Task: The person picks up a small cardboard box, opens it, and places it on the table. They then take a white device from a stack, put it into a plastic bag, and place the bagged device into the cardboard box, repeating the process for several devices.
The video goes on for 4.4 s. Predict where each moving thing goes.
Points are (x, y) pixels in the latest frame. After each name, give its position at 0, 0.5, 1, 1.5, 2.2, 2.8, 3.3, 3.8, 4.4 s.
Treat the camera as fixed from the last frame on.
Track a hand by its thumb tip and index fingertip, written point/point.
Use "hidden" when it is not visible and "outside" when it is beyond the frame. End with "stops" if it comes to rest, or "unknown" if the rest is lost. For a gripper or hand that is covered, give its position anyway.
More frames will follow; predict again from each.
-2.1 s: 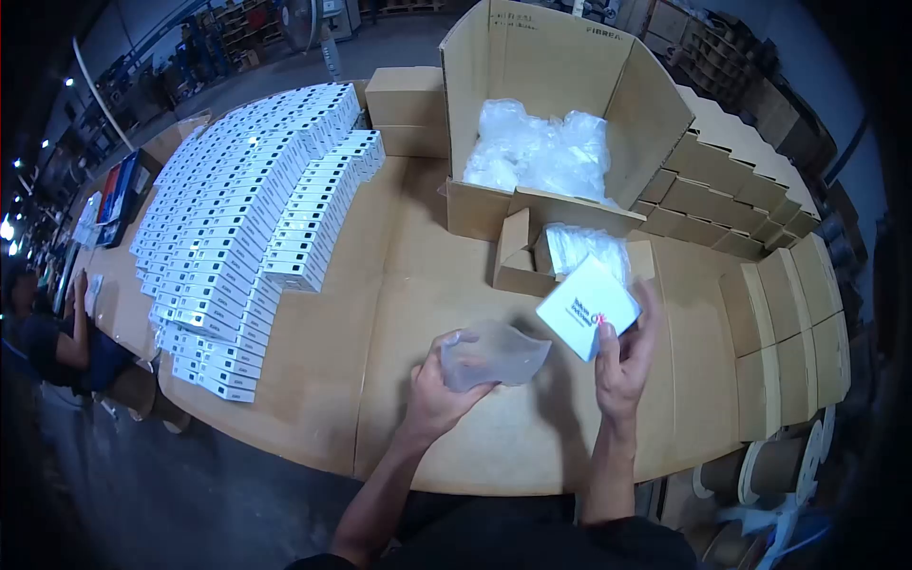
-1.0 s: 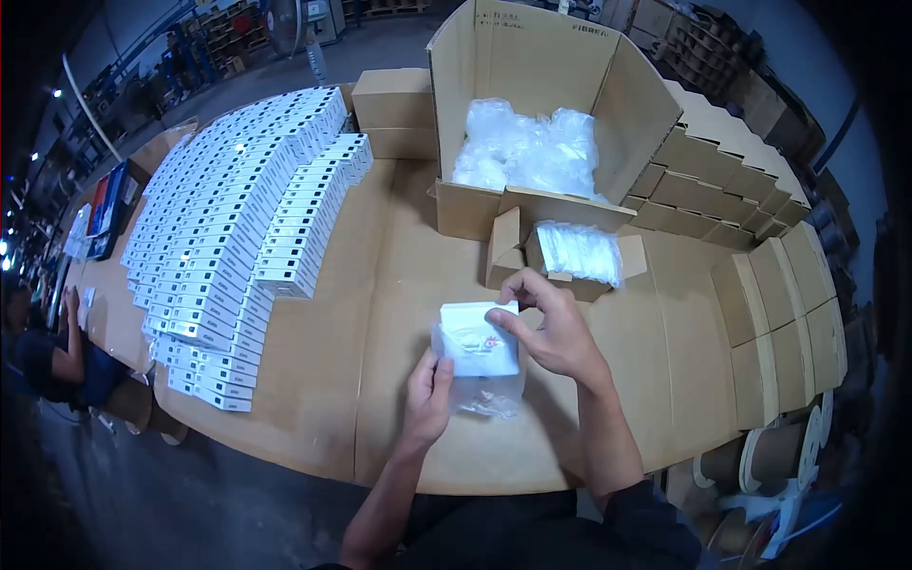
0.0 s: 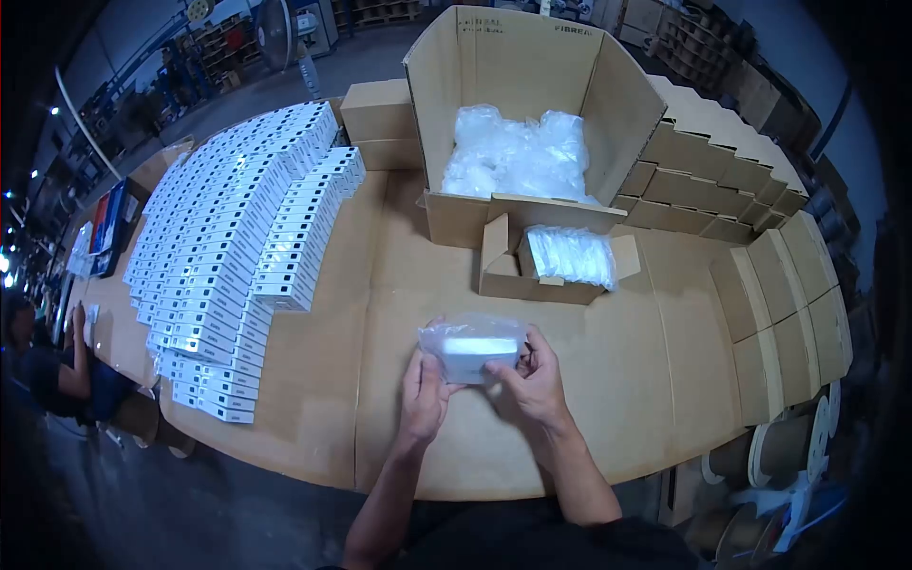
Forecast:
white square device: (477, 358) (465, 363) (465, 373) (475, 370) (550, 242) (535, 241) (529, 249) stops
clear plastic bag: (473, 349) (459, 358) (464, 369) (474, 372) (550, 239) (535, 237) (529, 246) stops
left hand: (428, 355)/(444, 327) (431, 349)/(449, 349) (419, 348)/(440, 350) (455, 386)/(460, 357) (472, 330)/(488, 279) (479, 323)/(487, 270) (486, 329)/(478, 272) (496, 331)/(476, 272) (297, 328)/(265, 292)
right hand: (489, 362)/(497, 328) (519, 344)/(514, 335) (483, 382)/(479, 356) (496, 380)/(496, 353) (562, 273)/(571, 271) (528, 263)/(537, 260) (527, 268)/(532, 270) (527, 272)/(533, 267) (334, 299)/(309, 267)

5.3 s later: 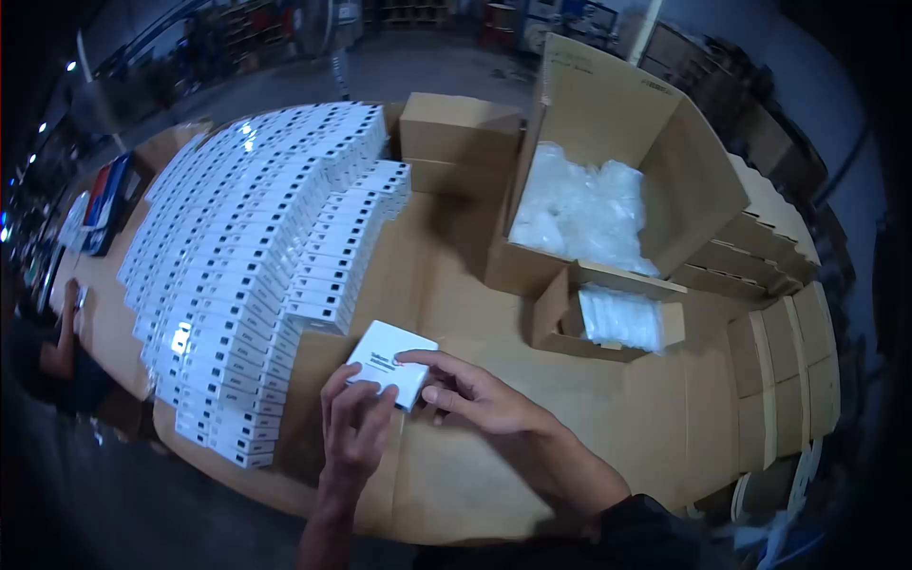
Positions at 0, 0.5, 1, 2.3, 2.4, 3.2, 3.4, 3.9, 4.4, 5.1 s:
white square device: (390, 363) (664, 218) (655, 203) (645, 248) (630, 287) (610, 373) (614, 373) (615, 368) (616, 368) (601, 376)
clear plastic bag: hidden hidden (625, 205) (630, 305) (617, 332) (605, 402) (612, 400) (607, 396) (602, 383) (575, 386)
left hand: (386, 405)/(393, 390) (606, 246)/(610, 231) (628, 192)/(614, 187) (603, 259)/(601, 275) (581, 294)/(585, 309) (615, 410)/(611, 390) (606, 394)/(597, 382) (601, 390)/(586, 382) (590, 386)/(584, 371) (591, 425)/(565, 368)
right hand: (425, 392)/(401, 362) (676, 242)/(661, 233) (637, 216)/(650, 206) (675, 280)/(658, 283) (656, 341)/(639, 319) (600, 427)/(612, 411) (605, 423)/(619, 407) (600, 416)/(609, 402) (605, 409)/(611, 399) (592, 417)/(598, 417)

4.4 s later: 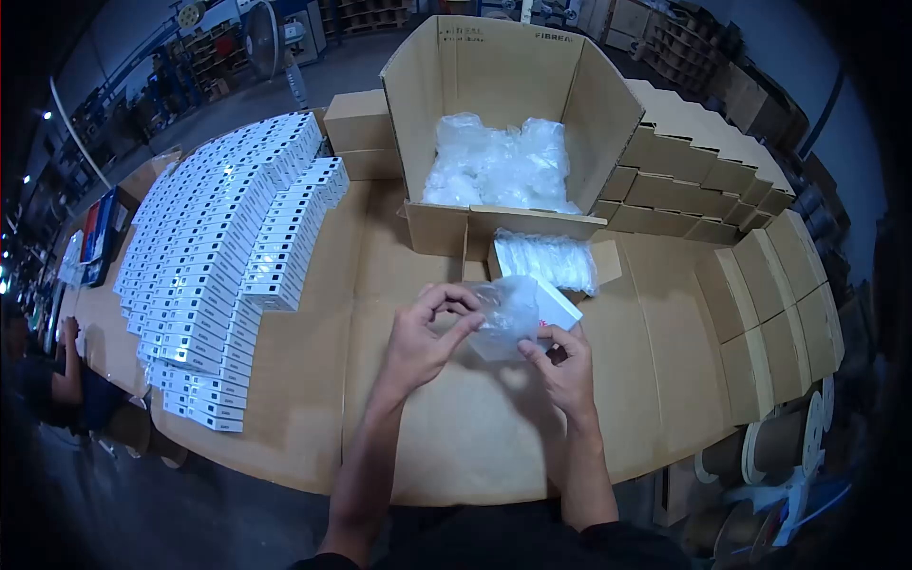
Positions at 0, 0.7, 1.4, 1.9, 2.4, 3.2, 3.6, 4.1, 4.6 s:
white square device: (543, 312) (528, 321) (517, 295) (446, 319) (444, 331) (447, 350) (458, 366) stops
clear plastic bag: (502, 318) (479, 325) (468, 363) (460, 362) (456, 366) (446, 342) (454, 358) (451, 356) (452, 366)
left hand: (479, 318)/(471, 303) (496, 362)/(465, 308) (478, 386)/(456, 355) (475, 380)/(447, 331) (412, 345)/(432, 327) (399, 342)/(409, 314) (435, 348)/(442, 337) (416, 340)/(431, 342) (402, 342)/(411, 337)
right hand: (518, 348)/(525, 339) (505, 358)/(516, 359) (535, 312)/(550, 283) (489, 313)/(465, 313) (483, 338)/(470, 285) (487, 345)/(488, 342) (489, 341)/(494, 337) (471, 375)/(463, 357) (477, 375)/(471, 353)

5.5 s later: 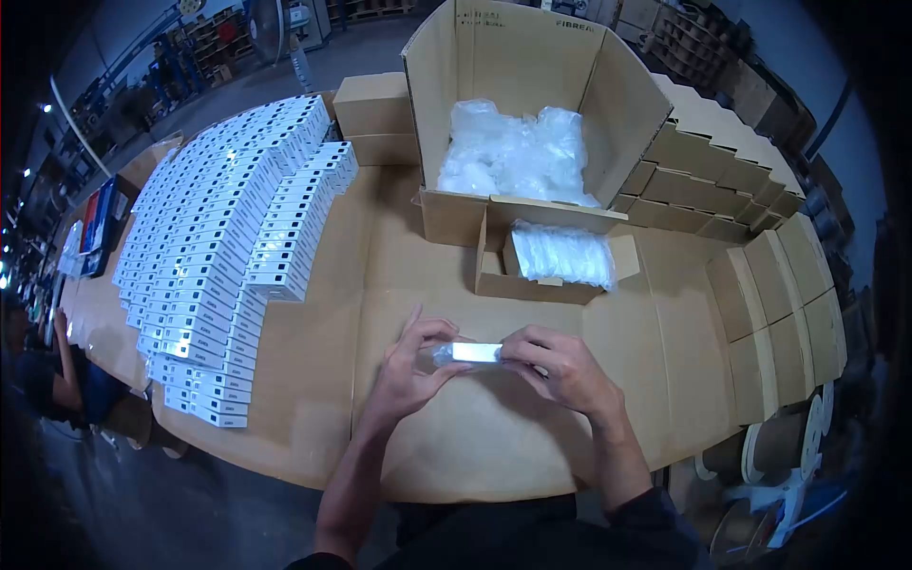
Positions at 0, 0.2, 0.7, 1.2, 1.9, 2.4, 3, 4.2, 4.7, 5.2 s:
white square device: (477, 353) (501, 305) (520, 237) (510, 246) stops
clear plastic bag: (470, 353) (495, 304) (516, 231) (511, 242) stops
white square device: (272, 292) (272, 292) (272, 292) (272, 292) (272, 292) (272, 295) (317, 286) (554, 90) (606, 177) (557, 342)
clear plastic bag: hidden hidden hidden hidden hidden hidden hidden (534, 92) (553, 208) (516, 393)
left hand: (466, 367)/(448, 326) (472, 332)/(442, 268) (473, 313)/(484, 267) (473, 317)/(481, 269) (308, 342)/(284, 307) (273, 319)/(264, 288) (316, 326)/(313, 311) (519, 84)/(523, 85) (510, 156)/(518, 175) (470, 387)/(457, 357)
right hand: (511, 370)/(506, 355) (529, 327)/(531, 315) (524, 269)/(529, 259) (512, 264)/(518, 268) (397, 322)/(381, 287) (315, 287)/(285, 266) (343, 303)/(331, 270) (536, 98)/(539, 99) (599, 192)/(591, 214) (570, 350)/(554, 374)

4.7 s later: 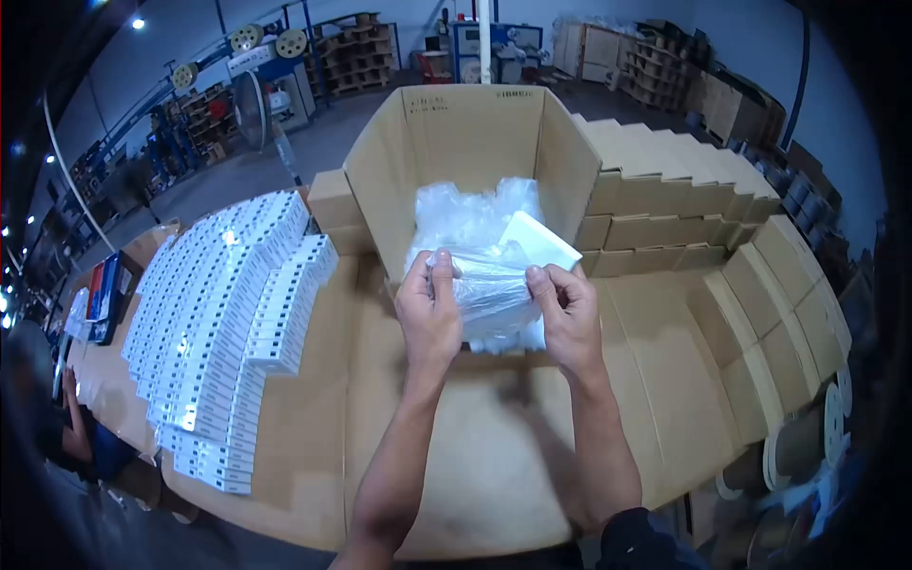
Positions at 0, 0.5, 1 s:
white square device: (536, 252) (513, 408) (509, 429)
clear plastic bag: (486, 292) (478, 458) (473, 477)
left hand: (441, 252)/(454, 266) (428, 455)/(414, 430) (461, 463)/(461, 461)
right hand: (524, 271)/(525, 290) (524, 416)/(512, 438) (497, 466)/(498, 451)

